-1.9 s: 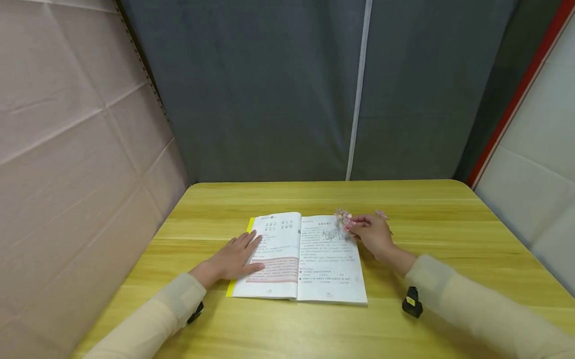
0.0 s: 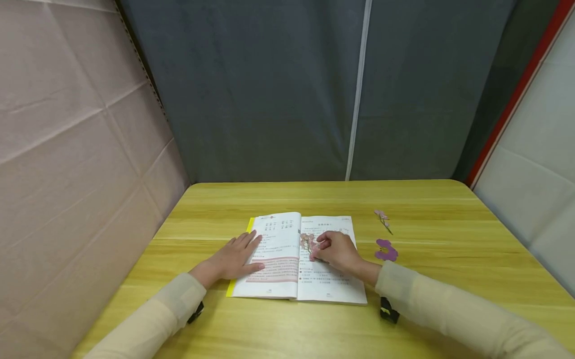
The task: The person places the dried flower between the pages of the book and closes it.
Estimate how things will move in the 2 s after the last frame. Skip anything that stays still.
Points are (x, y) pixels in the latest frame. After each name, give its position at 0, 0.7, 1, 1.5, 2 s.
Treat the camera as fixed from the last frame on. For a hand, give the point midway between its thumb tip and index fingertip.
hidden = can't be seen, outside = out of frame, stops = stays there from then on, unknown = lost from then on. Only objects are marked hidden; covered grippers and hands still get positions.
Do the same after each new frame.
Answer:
right hand: (315, 251) (336, 225) stops

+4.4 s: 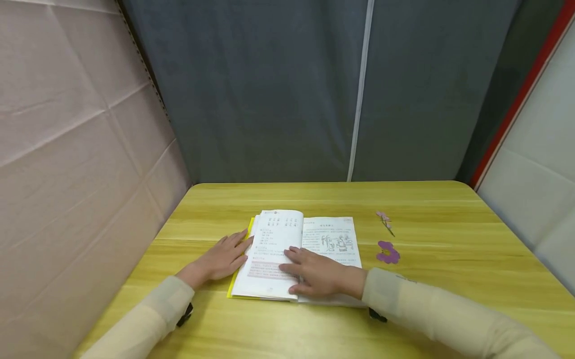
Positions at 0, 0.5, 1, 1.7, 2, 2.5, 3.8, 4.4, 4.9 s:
left hand: (249, 248) (252, 243) (263, 249) stops
right hand: (283, 281) (282, 283) (282, 283) (287, 274) (307, 262) (352, 246) (388, 247) (389, 249) (386, 240)

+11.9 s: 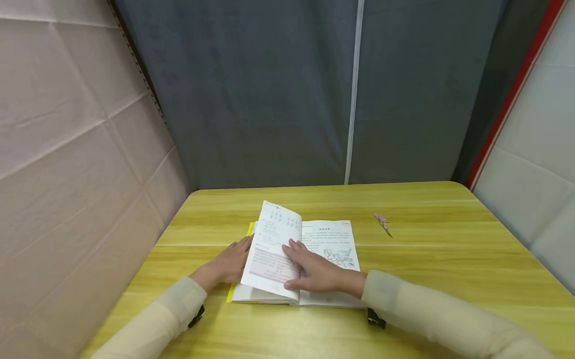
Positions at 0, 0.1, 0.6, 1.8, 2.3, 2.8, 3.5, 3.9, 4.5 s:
left hand: (258, 254) (256, 251) (245, 235) (268, 254) (268, 255) unknown
right hand: (282, 267) (281, 268) (278, 271) (272, 280) (298, 250) (362, 216) (387, 217) (385, 218) (382, 220)

